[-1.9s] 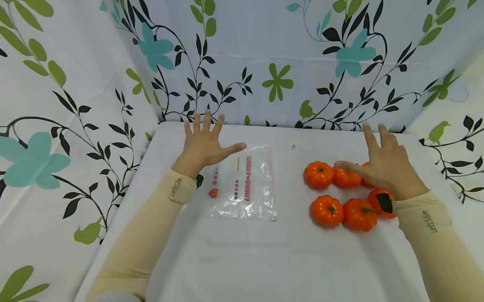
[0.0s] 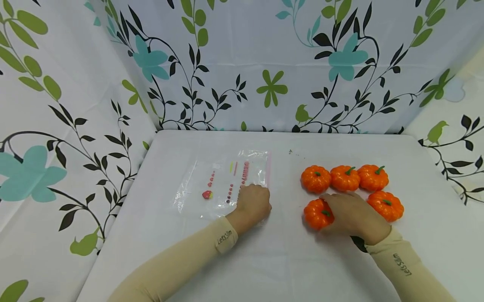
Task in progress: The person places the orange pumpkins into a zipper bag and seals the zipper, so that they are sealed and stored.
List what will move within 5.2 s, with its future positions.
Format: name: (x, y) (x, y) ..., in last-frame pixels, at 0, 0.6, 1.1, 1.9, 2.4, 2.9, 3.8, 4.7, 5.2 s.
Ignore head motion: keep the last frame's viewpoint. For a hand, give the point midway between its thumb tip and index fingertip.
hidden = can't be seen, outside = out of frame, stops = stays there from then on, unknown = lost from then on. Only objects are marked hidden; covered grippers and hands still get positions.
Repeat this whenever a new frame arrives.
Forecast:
clear plastic zipper bag: (224, 185) (219, 176) (224, 171) (223, 174) (224, 176) (223, 177) stops
small orange pumpkin: (319, 214) (303, 202) (286, 186) (264, 187) (250, 188) (234, 188) (219, 192) stops
left hand: (259, 203) (245, 188) (249, 185) (252, 187) stops
right hand: (314, 215) (298, 201) (282, 186) (258, 189) (252, 191) (250, 194) (266, 191) (342, 184) (346, 215)

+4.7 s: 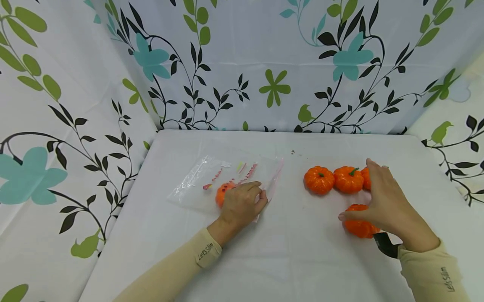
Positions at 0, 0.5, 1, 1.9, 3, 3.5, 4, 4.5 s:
small orange pumpkin: (229, 196) (229, 196) (229, 196) (229, 196) (229, 196) (229, 196) (208, 191) (201, 188)
small orange pumpkin: (361, 221) (359, 220) (349, 214) (279, 193) hidden hidden (237, 191) (229, 193)
right hand: (347, 186) (350, 217) (339, 215) (273, 188) (254, 196) (266, 192) (259, 196) (259, 194)

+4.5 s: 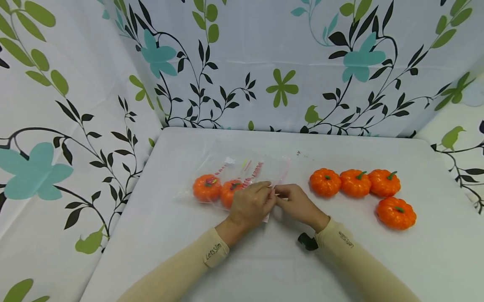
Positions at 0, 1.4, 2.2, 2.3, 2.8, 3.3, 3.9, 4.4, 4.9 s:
small orange pumpkin: (324, 182) (325, 183) (297, 186) (290, 187) (277, 185) (278, 185) (275, 186) (269, 179) (256, 175)
left hand: (267, 191) (266, 192) (267, 190) (267, 190) (265, 187) (263, 185) (260, 183) (264, 190) (268, 193)
right hand: (264, 195) (324, 184) (295, 187) (289, 188) (275, 187) (273, 187) (273, 186) (270, 182) (263, 175)

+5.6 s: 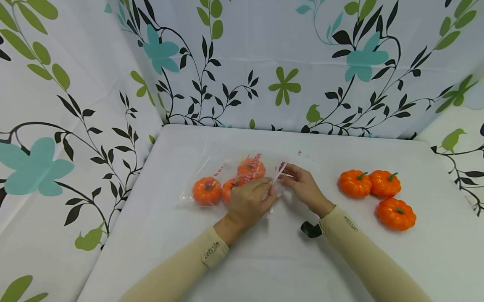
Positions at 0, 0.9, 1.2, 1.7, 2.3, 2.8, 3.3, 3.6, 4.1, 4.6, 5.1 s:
small orange pumpkin: (355, 184) (355, 184) (355, 184) (355, 184) (355, 183) (355, 184) (341, 181) (316, 180) (285, 181) (268, 178) (260, 175)
right hand: (275, 172) (264, 174) (293, 173) (347, 165) (353, 181) (354, 186) (338, 183) (315, 182) (281, 182) (269, 181) (264, 174)

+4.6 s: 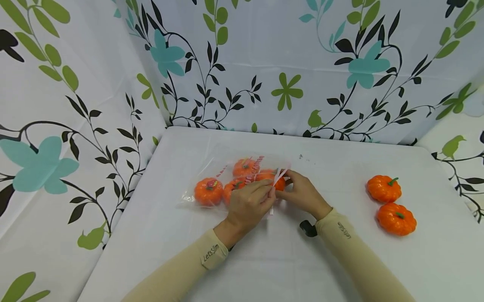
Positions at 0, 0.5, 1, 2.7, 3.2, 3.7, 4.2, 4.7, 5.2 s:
small orange pumpkin: (270, 180) (262, 177) (262, 176) (253, 164) (249, 163) (245, 162) stops
right hand: (271, 184) (266, 177) (274, 186) (262, 176) unknown

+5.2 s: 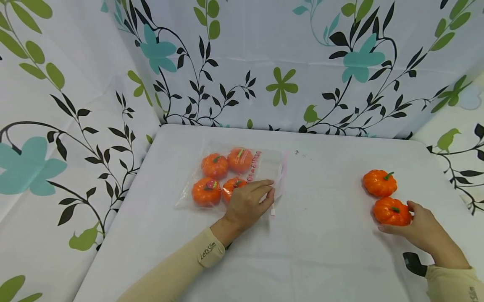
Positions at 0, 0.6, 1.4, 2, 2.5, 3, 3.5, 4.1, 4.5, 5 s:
small orange pumpkin: (392, 212) (367, 206) (288, 182) (267, 178) (261, 172) stops
right hand: (391, 211) (366, 205) (285, 182) (263, 178) (268, 172) (270, 186) (266, 181) (308, 172) (359, 159) (378, 170)

